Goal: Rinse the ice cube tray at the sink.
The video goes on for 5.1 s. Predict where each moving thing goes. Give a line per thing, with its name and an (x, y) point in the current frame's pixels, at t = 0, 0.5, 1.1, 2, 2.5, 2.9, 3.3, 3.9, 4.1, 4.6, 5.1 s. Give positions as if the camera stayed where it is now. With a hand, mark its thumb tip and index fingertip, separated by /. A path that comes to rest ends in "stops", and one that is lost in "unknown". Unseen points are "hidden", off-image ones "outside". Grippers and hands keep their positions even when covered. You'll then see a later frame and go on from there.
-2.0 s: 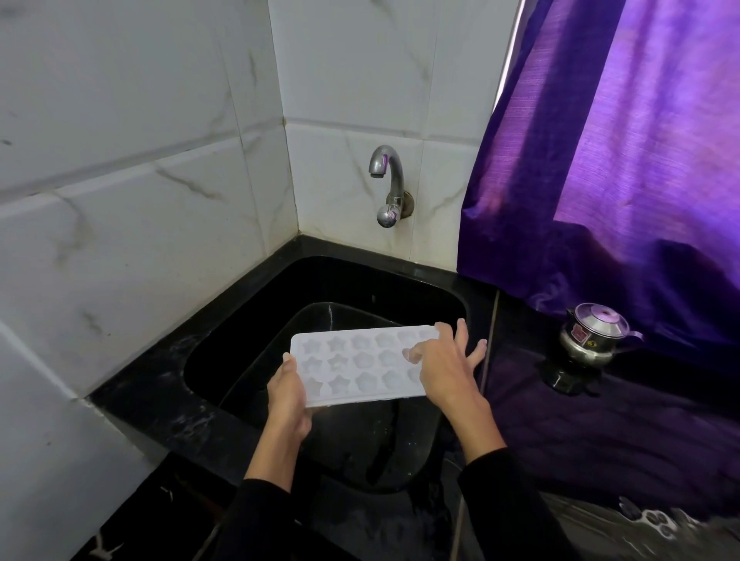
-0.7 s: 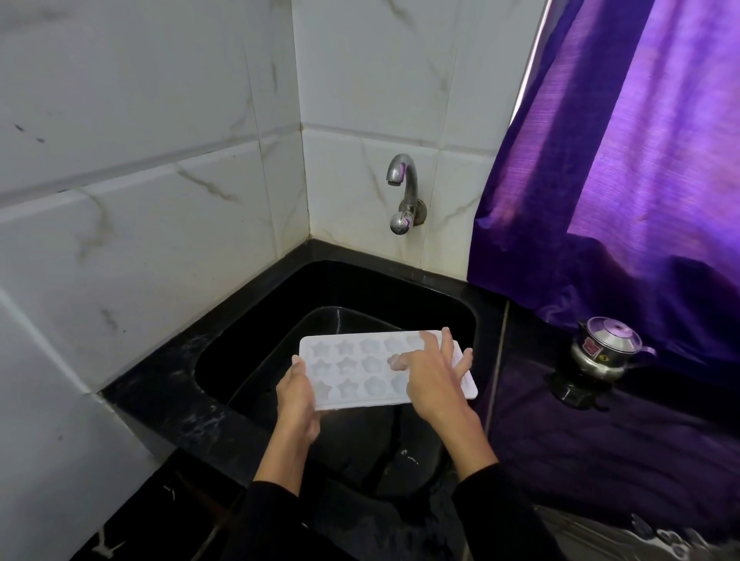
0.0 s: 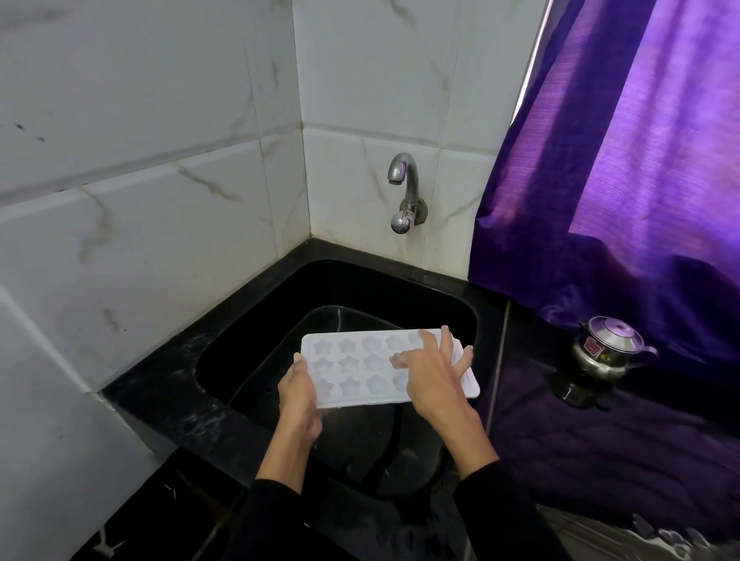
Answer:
white ice cube tray: (386, 367) (389, 367) (388, 367) (388, 368) (392, 370) (389, 371) (389, 371) (378, 367) (367, 361) stops
left hand: (300, 354)/(319, 357) (303, 354)/(325, 357) (301, 354)/(322, 357) (299, 357)/(320, 359) (302, 359)/(324, 362) (300, 360)/(323, 362) (297, 360)/(320, 363) (289, 356)/(312, 359) (280, 354)/(304, 356) stops
right hand: (435, 384)/(393, 354) (418, 383)/(370, 358) (407, 382)/(370, 361) (375, 383)/(340, 357) (374, 380)/(347, 361) (362, 382)/(329, 354) (332, 386)/(314, 366) (388, 370)/(347, 345) (457, 369)/(423, 347) (456, 390)/(423, 370) (455, 393)/(421, 369)

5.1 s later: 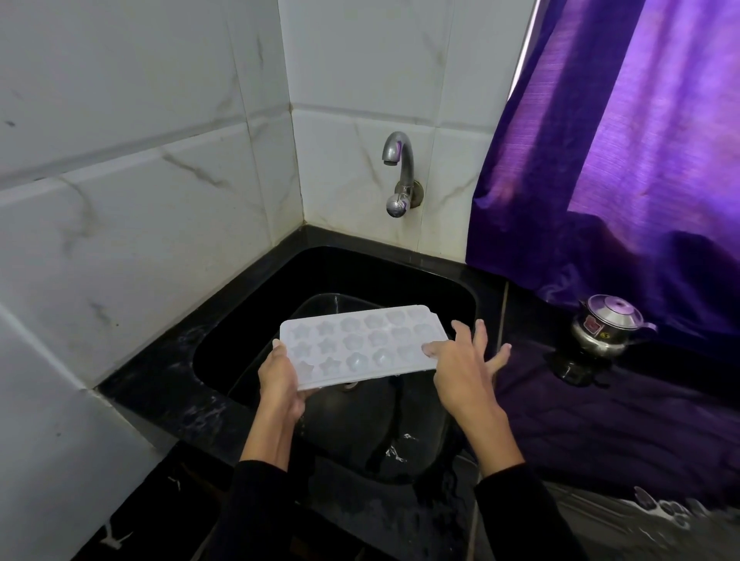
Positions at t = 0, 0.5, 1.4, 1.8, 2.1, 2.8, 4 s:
white ice cube tray: (364, 346) (366, 348) (362, 354) (365, 353) (371, 354) (375, 355) (389, 355)
left hand: (280, 340)/(302, 341) (281, 340)/(301, 343) (277, 345)/(299, 348) (280, 345)/(303, 347) (285, 345)/(307, 347) (287, 345)/(308, 347) (301, 343)/(322, 347)
right hand: (457, 376)/(422, 354) (455, 376)/(429, 360) (441, 379)/(405, 367) (443, 381)/(407, 366) (449, 377)/(414, 350) (435, 388)/(392, 368) (422, 394)/(377, 370)

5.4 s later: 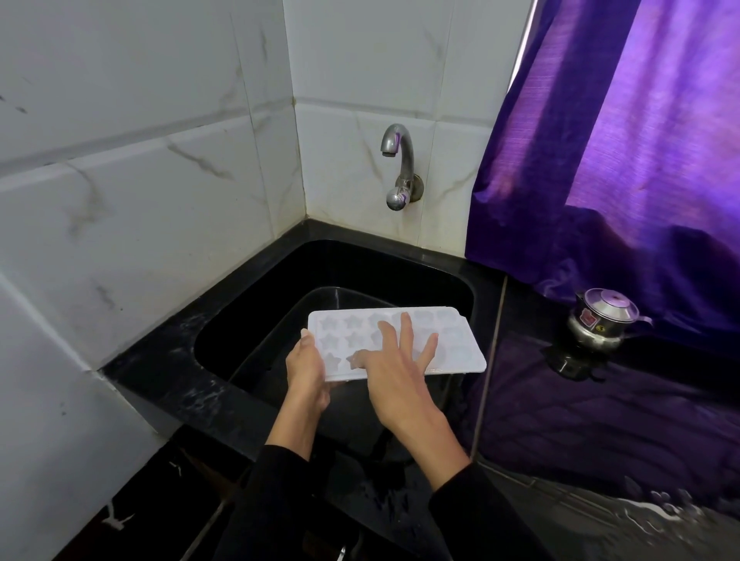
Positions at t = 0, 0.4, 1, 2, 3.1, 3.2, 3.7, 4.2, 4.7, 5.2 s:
white ice cube tray: (393, 342) (391, 339) (388, 339) (385, 337) (385, 340) (385, 341) (395, 335) (392, 338) (378, 331) (384, 318)
left hand: (307, 329)/(328, 335) (306, 330)/(330, 333) (303, 329)/(325, 333) (300, 330)/(321, 334) (299, 329)/(324, 334) (296, 329)/(323, 339) (308, 342)/(330, 359) (337, 347)/(341, 364) (341, 341)/(341, 359) (336, 346)/(339, 366)
right hand: (395, 379)/(354, 354) (394, 380)/(357, 353) (397, 381)/(351, 354) (355, 376)/(322, 355) (444, 329)/(440, 336) (446, 329)/(442, 335) (458, 314)/(447, 329) (426, 310)/(435, 295) (385, 326)/(391, 291) (401, 319)/(408, 292)

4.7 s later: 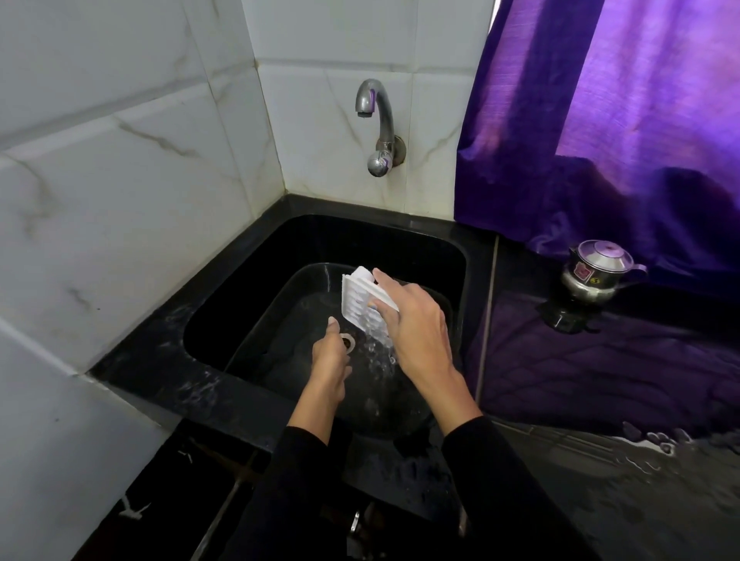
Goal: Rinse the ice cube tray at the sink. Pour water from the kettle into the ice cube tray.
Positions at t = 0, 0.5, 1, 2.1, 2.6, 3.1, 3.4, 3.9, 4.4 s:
white ice cube tray: (370, 308) (375, 298) (373, 306) (590, 360) (590, 372) stops
small steel kettle: (597, 272) (597, 272) (597, 272) (597, 272) (597, 272) (596, 272) (605, 276) (727, 305) outside
left hand: (334, 320)/(336, 337) (329, 325)/(335, 344) (338, 326)/(343, 346) (497, 348)/(489, 340) (503, 354)/(489, 343) (592, 310)/(567, 290) (602, 322)/(578, 302) (687, 357)/(654, 328) outside
right hand: (377, 301)/(380, 264) (393, 292)/(397, 264) (390, 310)/(393, 287) (685, 375)/(673, 371) (673, 392)/(673, 388) (626, 261)/(631, 269) (624, 267)/(634, 288) outside outside

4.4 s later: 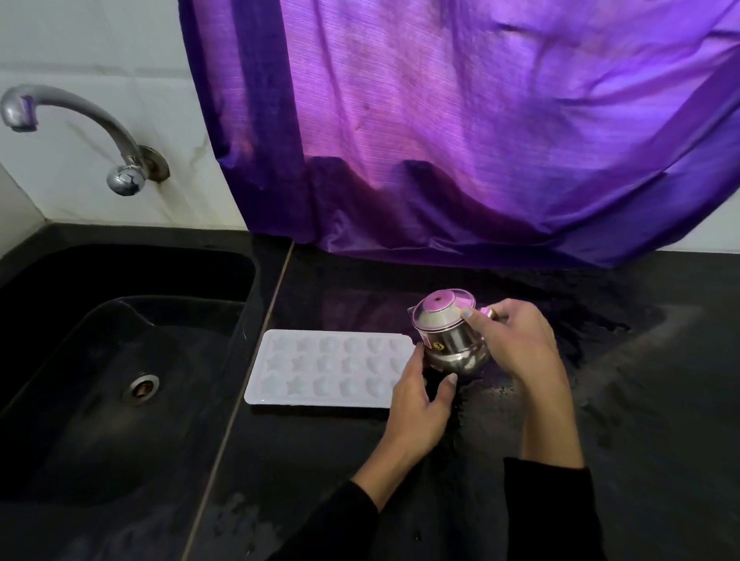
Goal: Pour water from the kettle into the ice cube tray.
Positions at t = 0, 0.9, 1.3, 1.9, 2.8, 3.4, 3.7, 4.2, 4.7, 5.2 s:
small steel kettle: (451, 331) (449, 341) (451, 342) (442, 327) (417, 340) (417, 343) (410, 328) (389, 327) (393, 335) (393, 336)
left hand: (453, 374)/(442, 335) (461, 388)/(449, 353) (462, 387)/(449, 351) (439, 380)/(428, 337) (413, 387)/(404, 348) (411, 390)/(404, 351) (398, 374)/(393, 335) (384, 368)/(379, 333) (389, 377)/(388, 344) (387, 379)/(388, 346)
right hand: (463, 304)/(473, 326) (452, 312)/(464, 324) (455, 312)/(466, 324) (462, 309)/(465, 314) (427, 316)/(431, 320) (428, 319)/(432, 320) (425, 308)/(426, 313) (400, 304)/(403, 307) (401, 309)/(404, 311) (398, 311)/(403, 315)

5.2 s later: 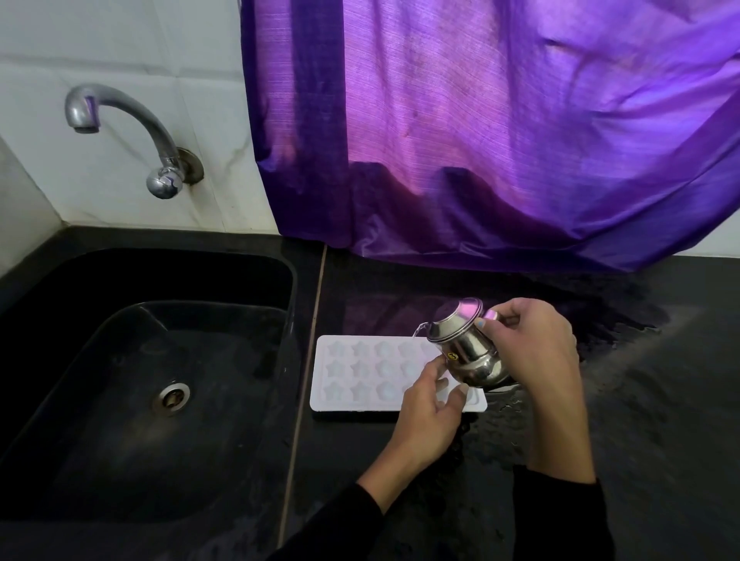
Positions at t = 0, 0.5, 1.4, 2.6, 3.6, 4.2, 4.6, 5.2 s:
small steel kettle: (468, 341) (459, 334) (440, 342) (418, 337) (408, 328) (386, 332) (384, 336) (454, 340)
left hand: (463, 383)/(456, 351) (447, 369)/(438, 340) (438, 376)/(436, 352) (414, 365)/(420, 342) (400, 358)/(402, 335) (381, 357)/(399, 340) (378, 359)/(392, 343) (433, 370)/(441, 344)
right hand: (477, 317)/(482, 321) (472, 312)/(477, 314) (454, 314)/(455, 316) (430, 310)/(432, 315) (417, 304)/(422, 307) (397, 306)/(398, 308) (395, 312)/(398, 314) (478, 323)/(481, 314)

